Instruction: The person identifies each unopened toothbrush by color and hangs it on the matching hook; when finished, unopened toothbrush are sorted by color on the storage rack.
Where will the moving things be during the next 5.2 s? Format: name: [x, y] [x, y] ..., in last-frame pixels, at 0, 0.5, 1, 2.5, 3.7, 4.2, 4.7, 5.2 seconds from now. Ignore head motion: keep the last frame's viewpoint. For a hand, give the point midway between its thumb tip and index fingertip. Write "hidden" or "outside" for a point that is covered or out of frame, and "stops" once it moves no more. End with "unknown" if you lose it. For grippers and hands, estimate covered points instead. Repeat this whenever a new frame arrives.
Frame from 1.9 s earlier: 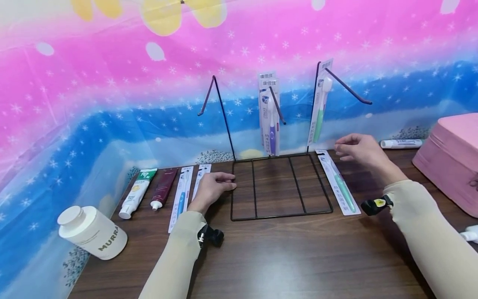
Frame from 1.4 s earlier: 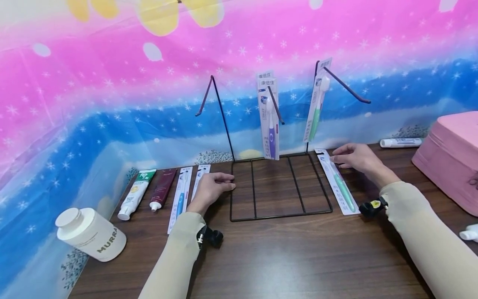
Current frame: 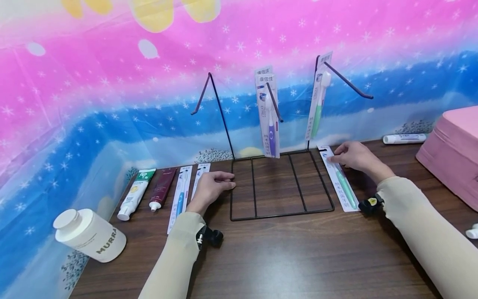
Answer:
packaged green toothbrush: [339, 179] [339, 179] [339, 179] [350, 146] [382, 131] [370, 145] [359, 140] [346, 129]
right hand: [323, 156] [325, 163] [323, 155] [345, 117] [380, 106] [369, 123] [359, 121] [346, 111]

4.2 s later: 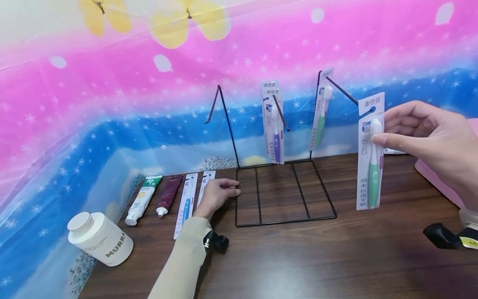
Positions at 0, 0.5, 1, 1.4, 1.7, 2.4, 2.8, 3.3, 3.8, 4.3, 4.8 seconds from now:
packaged green toothbrush: [370, 152] [360, 148] [348, 137] [337, 126] [332, 122] [330, 118] [335, 119] [331, 117] stops
right hand: [368, 132] [359, 130] [346, 121] [336, 112] [330, 107] [326, 102] [332, 106] [339, 125] [341, 141] [327, 168] [317, 184]

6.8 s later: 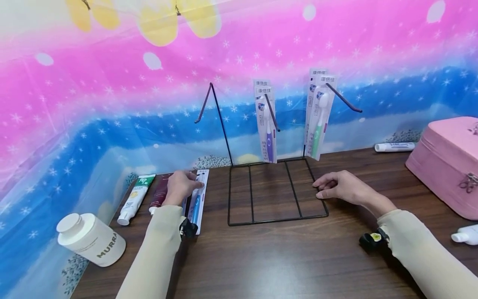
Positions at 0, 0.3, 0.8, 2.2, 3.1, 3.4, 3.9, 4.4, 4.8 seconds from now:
packaged blue toothbrush: [198, 201] [201, 199] [205, 197] [239, 163] [217, 156] [217, 156] [214, 155] [214, 144] [218, 134]
left hand: [197, 180] [200, 180] [202, 178] [216, 145] [205, 137] [204, 137] [201, 137] [203, 127] [206, 119]

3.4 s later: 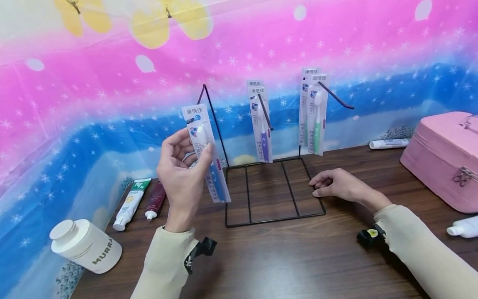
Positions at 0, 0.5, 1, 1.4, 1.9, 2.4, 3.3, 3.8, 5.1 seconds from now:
packaged blue toothbrush: [208, 155] [206, 155] [207, 145] [211, 135] [212, 127] [212, 121] [212, 117] stops
left hand: [197, 138] [195, 138] [196, 128] [200, 120] [203, 111] [203, 107] [182, 140] [178, 168] [184, 183]

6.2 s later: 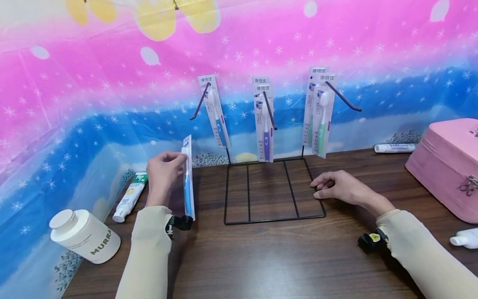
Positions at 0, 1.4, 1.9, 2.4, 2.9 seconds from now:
packaged blue toothbrush: [188, 178] [207, 159] [207, 156] [209, 154] hidden
left hand: [183, 155] [195, 138] [197, 137] [201, 134] unknown

